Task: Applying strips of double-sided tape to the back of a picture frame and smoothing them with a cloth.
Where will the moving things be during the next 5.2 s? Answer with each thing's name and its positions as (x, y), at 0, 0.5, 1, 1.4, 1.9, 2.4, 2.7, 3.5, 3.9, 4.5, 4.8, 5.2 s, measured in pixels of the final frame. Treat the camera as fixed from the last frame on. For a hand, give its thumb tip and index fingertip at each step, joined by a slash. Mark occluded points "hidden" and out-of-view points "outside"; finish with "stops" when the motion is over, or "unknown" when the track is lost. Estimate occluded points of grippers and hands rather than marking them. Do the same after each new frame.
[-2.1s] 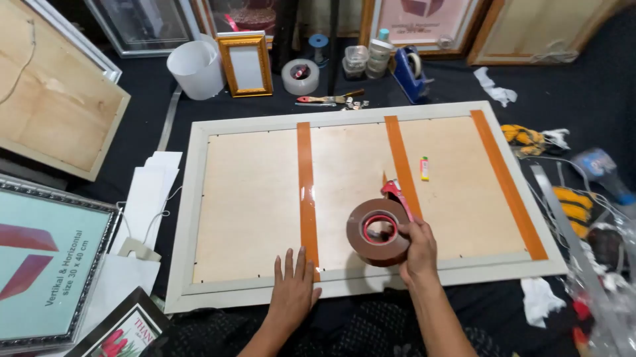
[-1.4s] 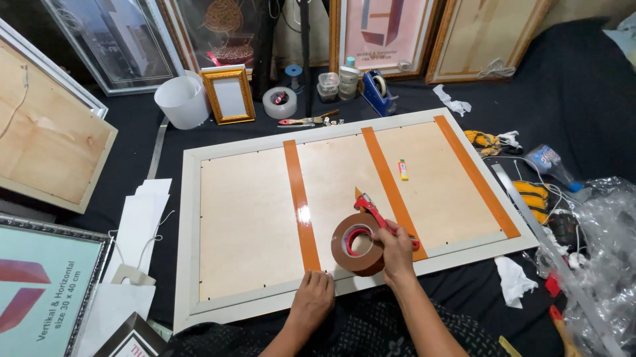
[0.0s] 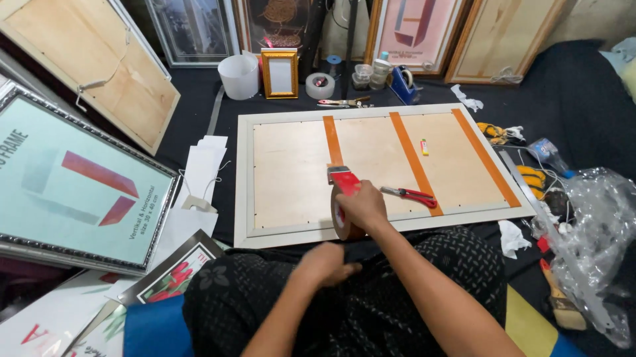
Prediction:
red tape dispenser with brown tape roll: (346, 198) (319, 193) (301, 219) (281, 214) (272, 190) (263, 159) (253, 151) (248, 140) stops
left hand: (359, 268)/(342, 263) (305, 143)/(294, 135) (291, 169)/(290, 168) (269, 156)/(268, 156) (261, 161)/(260, 161) (261, 130)/(256, 134) (260, 125)/(257, 128) (262, 127)/(261, 128) (263, 126)/(262, 128) (261, 120)/(258, 110) (268, 124)/(266, 119) (251, 143)/(264, 129)
right hand: (341, 202)/(355, 190) (310, 211)/(332, 189) (300, 244)/(315, 210) (279, 241)/(296, 201) (271, 206)/(280, 181) (256, 168)/(272, 153) (245, 156)/(262, 149) (242, 138)/(253, 141) (242, 137)/(257, 140) stops

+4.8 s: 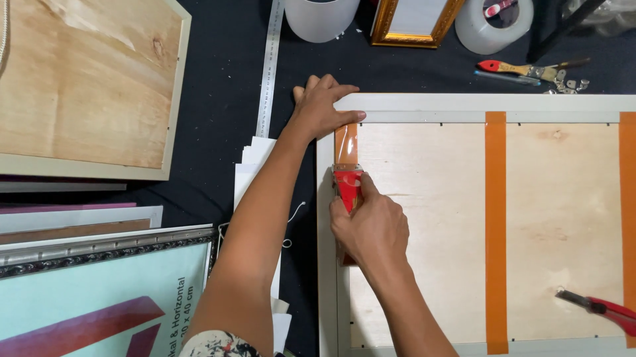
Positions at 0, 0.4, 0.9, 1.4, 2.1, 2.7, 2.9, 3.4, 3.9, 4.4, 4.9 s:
red tape dispenser with brown tape roll: (348, 196) (346, 194) (348, 219) outside (350, 355) (350, 355) (350, 354) (345, 352) (341, 350) (346, 355) outside
left hand: (365, 113)/(358, 91) (331, 155)/(358, 127) (326, 170)/(357, 136) (326, 171)/(355, 130) (324, 170)/(355, 131) (325, 169)/(355, 131) (324, 170)/(355, 131) (319, 294)/(354, 234) (310, 346)/(353, 295) (315, 350)/(355, 303) (313, 339)/(357, 299)
right hand: (340, 204)/(364, 183) (341, 204)/(362, 182) (343, 241)/(356, 203) outside/(364, 349) outside/(363, 332) outside/(363, 331) outside/(364, 330) outside/(356, 328) outside/(355, 325) outside/(353, 330) outside

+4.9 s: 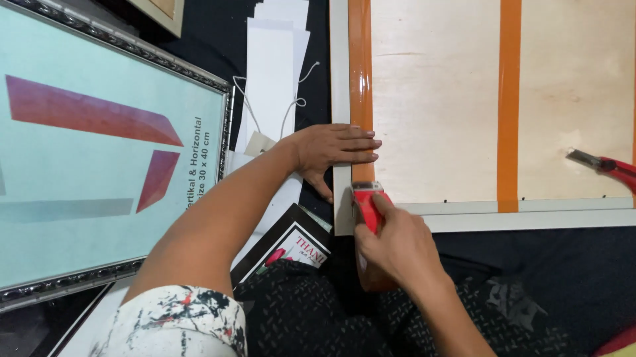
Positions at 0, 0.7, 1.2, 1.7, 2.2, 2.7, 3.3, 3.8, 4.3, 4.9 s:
red tape dispenser with brown tape roll: (372, 224) (372, 257) (369, 259) (370, 259) (384, 272) (394, 221) (519, 238) outside outside outside
left hand: (332, 205)/(377, 158) (330, 205)/(375, 156) (367, 212)/(377, 149) (369, 229)/(377, 143) (375, 220)/(383, 145) (357, 204)/(380, 142) (375, 217)/(374, 146) (345, 210)/(368, 154) (487, 344)/(517, 297) (438, 264)/(429, 258)
right hand: (362, 230)/(375, 199) (364, 272)/(376, 235) (359, 268)/(368, 243) (362, 267)/(369, 246) (364, 247)/(375, 234) (356, 177)/(371, 183) unknown

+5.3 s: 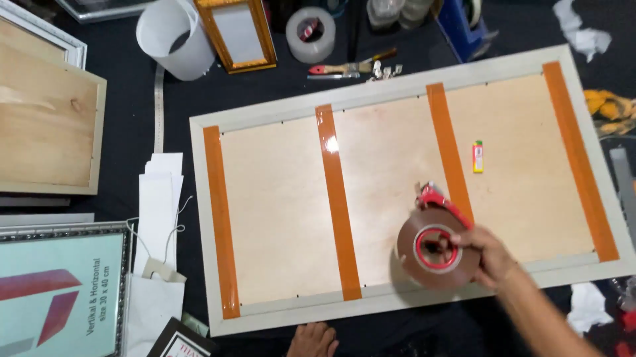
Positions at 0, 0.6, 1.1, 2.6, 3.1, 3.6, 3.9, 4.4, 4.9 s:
red tape dispenser with brown tape roll: (437, 243) (437, 240) (420, 222) (315, 303) (295, 284) (276, 284) (272, 284) stops
left hand: (335, 340)/(331, 331) (341, 318)/(339, 311) (308, 301)/(309, 300) (261, 295)/(262, 300) (208, 278)/(207, 276) (204, 278)/(190, 269) stops
right hand: (453, 238)/(439, 239) (453, 240)/(442, 230) (434, 226)/(428, 219) (337, 322)/(312, 284) (312, 303)/(288, 270) (286, 301)/(273, 274) (282, 299)/(271, 273) stops

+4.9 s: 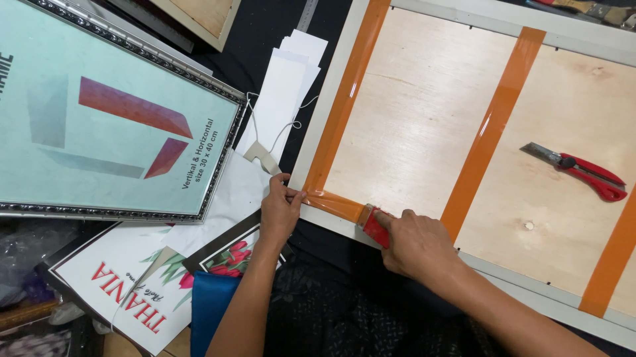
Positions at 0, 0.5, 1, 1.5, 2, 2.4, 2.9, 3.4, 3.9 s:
red tape dispenser with brown tape roll: (382, 229) (379, 227) (376, 229) (377, 229) (385, 227) (395, 226) (415, 240) outside outside
left hand: (302, 192)/(288, 180) (292, 194)/(269, 181) (329, 220)/(311, 185) (325, 219)/(297, 183) (379, 258)/(359, 200) (355, 239)/(361, 195) (372, 253)/(362, 195) (363, 254)/(352, 195) (358, 249)/(340, 192)
right hand: (391, 250)/(382, 218) (392, 249)/(381, 218) (389, 252)/(379, 220) (390, 250)/(378, 219) (380, 247)/(375, 214) (374, 257)/(385, 220) (427, 269)/(404, 235) outside outside

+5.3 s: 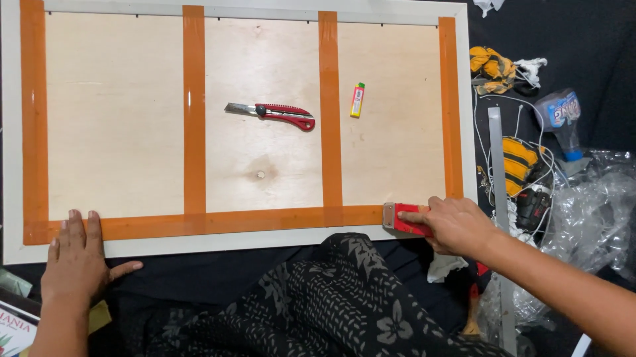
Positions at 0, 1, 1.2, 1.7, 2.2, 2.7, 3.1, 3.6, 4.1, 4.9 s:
red tape dispenser with brown tape roll: (415, 219) (416, 215) (417, 213) (427, 212) (415, 222) (421, 224) (409, 218) (406, 221) (418, 221) (486, 213)
left hand: (141, 263)/(89, 214) (387, 251)/(371, 205) (309, 244)/(290, 208) (115, 217)/(75, 220) (390, 249)/(376, 205) (398, 262)/(379, 206) (402, 251)/(377, 203) stops
right hand: (423, 235)/(400, 214) (423, 228)/(401, 213) (425, 228)/(401, 207) (434, 233)/(410, 204) (420, 245)/(397, 200) (420, 283)/(413, 284) (414, 244)/(403, 203) (420, 235)/(400, 214) (442, 228)/(420, 217) (514, 231)/(487, 210)

